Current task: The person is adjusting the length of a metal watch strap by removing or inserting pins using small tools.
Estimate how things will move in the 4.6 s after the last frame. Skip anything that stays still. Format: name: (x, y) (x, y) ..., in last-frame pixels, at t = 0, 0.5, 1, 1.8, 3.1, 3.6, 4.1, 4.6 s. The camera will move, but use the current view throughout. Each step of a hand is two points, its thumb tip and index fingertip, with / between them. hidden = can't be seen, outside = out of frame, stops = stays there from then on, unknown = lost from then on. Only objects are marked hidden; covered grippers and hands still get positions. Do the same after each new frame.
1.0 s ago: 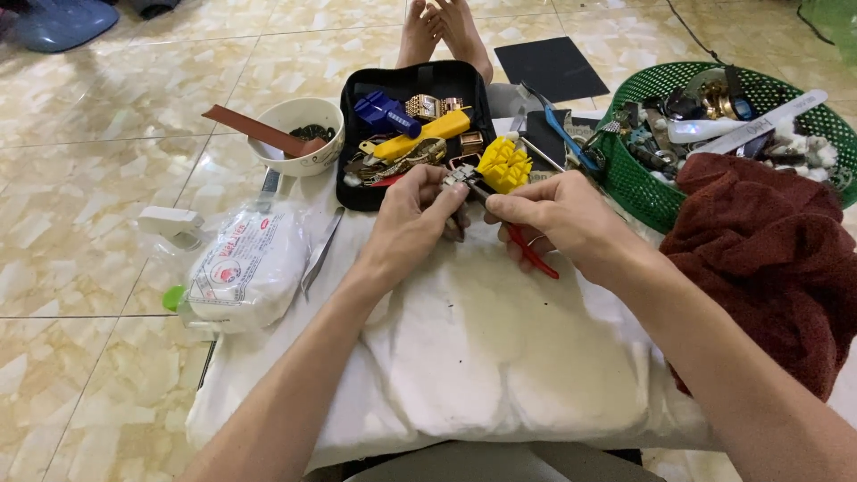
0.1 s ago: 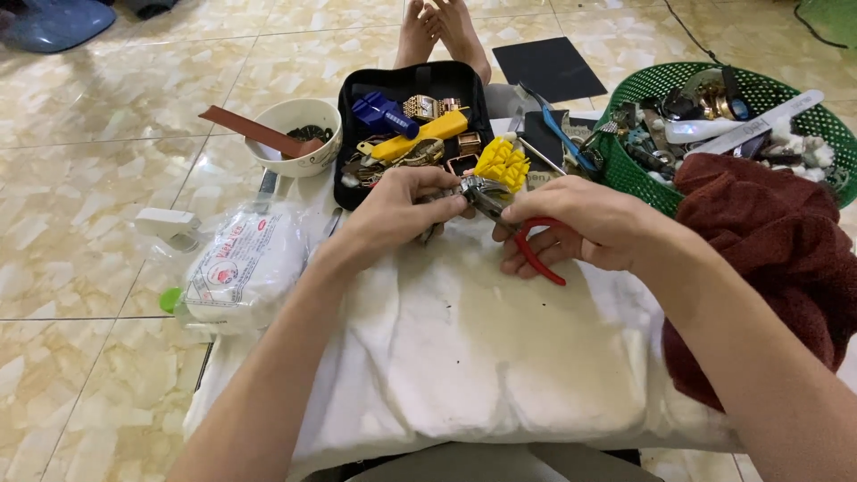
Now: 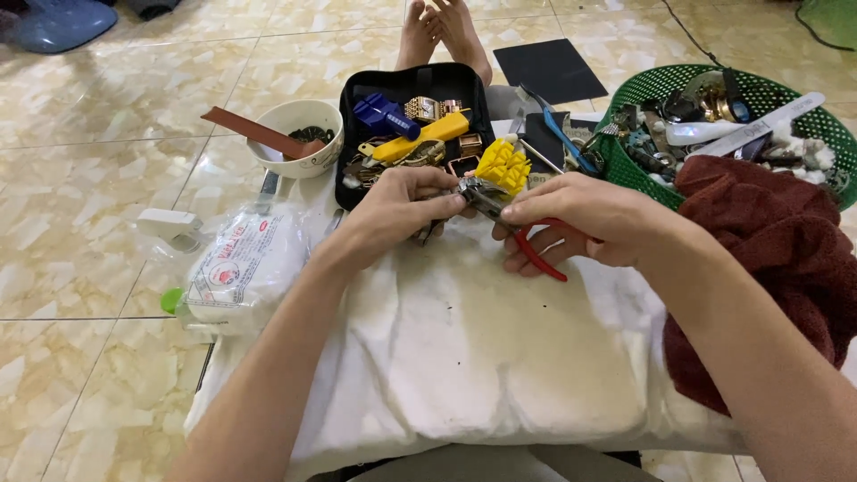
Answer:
left hand: (463, 201)/(469, 189) (463, 205)/(468, 190) (467, 212)/(468, 192) (473, 219)/(472, 195) (474, 211)/(470, 192) stops
right hand: (502, 218)/(497, 236) (523, 204)/(516, 228) (505, 212)/(519, 247) (497, 192)/(521, 252) (497, 193)/(512, 252) (498, 196)/(512, 253) (495, 192)/(523, 252) (495, 185)/(511, 253)

